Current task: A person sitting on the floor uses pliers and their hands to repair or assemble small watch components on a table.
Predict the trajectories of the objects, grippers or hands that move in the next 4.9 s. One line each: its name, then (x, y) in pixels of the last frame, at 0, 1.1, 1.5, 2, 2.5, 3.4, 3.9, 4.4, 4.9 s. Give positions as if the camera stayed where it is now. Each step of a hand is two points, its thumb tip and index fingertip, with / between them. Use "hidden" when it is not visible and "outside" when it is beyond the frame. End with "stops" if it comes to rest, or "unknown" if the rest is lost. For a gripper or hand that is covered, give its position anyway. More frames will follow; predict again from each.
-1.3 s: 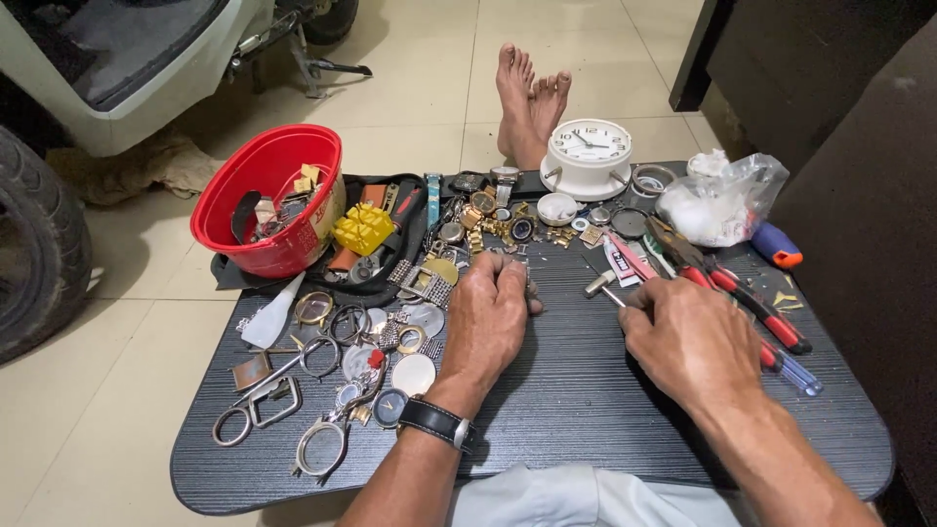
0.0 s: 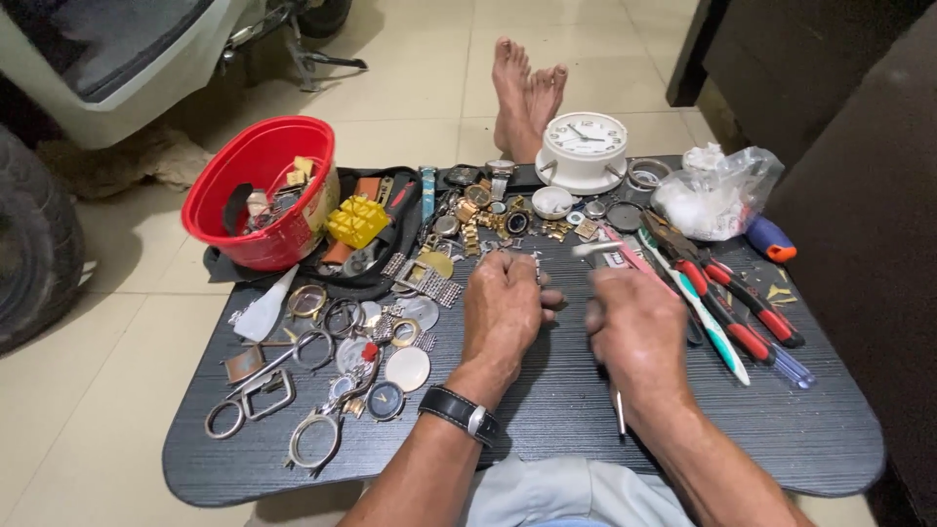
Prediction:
small watchmaker's hammer: (608, 325) (603, 329) (603, 324) (611, 326) (601, 344) (562, 352) (585, 342) (570, 346) (561, 350)
small metal watch band piece: (537, 274) (548, 289) (548, 291) (537, 282) (532, 274) (530, 273) hidden hidden hidden
left hand: (521, 263)/(533, 269) (533, 273)/(542, 283) (537, 275)/(545, 282) (523, 271)/(534, 279) (515, 265)/(526, 269) (522, 263)/(527, 265) (515, 260)/(522, 264) (523, 261)/(527, 271) (525, 263)/(529, 267)
right hand: (605, 278)/(594, 271) (562, 264)/(563, 271) (561, 266)/(562, 271) (591, 267)/(573, 273) (598, 287)/(583, 293) (562, 301)/(544, 307) (602, 296)/(584, 301) (570, 295)/(560, 298) (554, 304)/(540, 299)

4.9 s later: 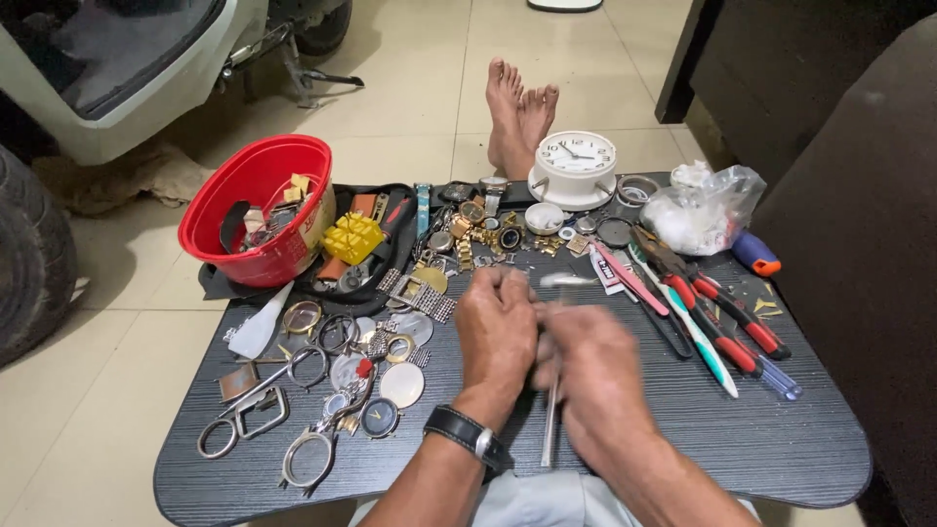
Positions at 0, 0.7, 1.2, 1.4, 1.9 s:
small watchmaker's hammer: (556, 366) (558, 365) (575, 354) (582, 345) (580, 336)
right hand: (550, 320)/(536, 315) (555, 308)/(545, 318) (569, 299)/(558, 313) (558, 281)/(555, 295) (552, 284)/(550, 292)

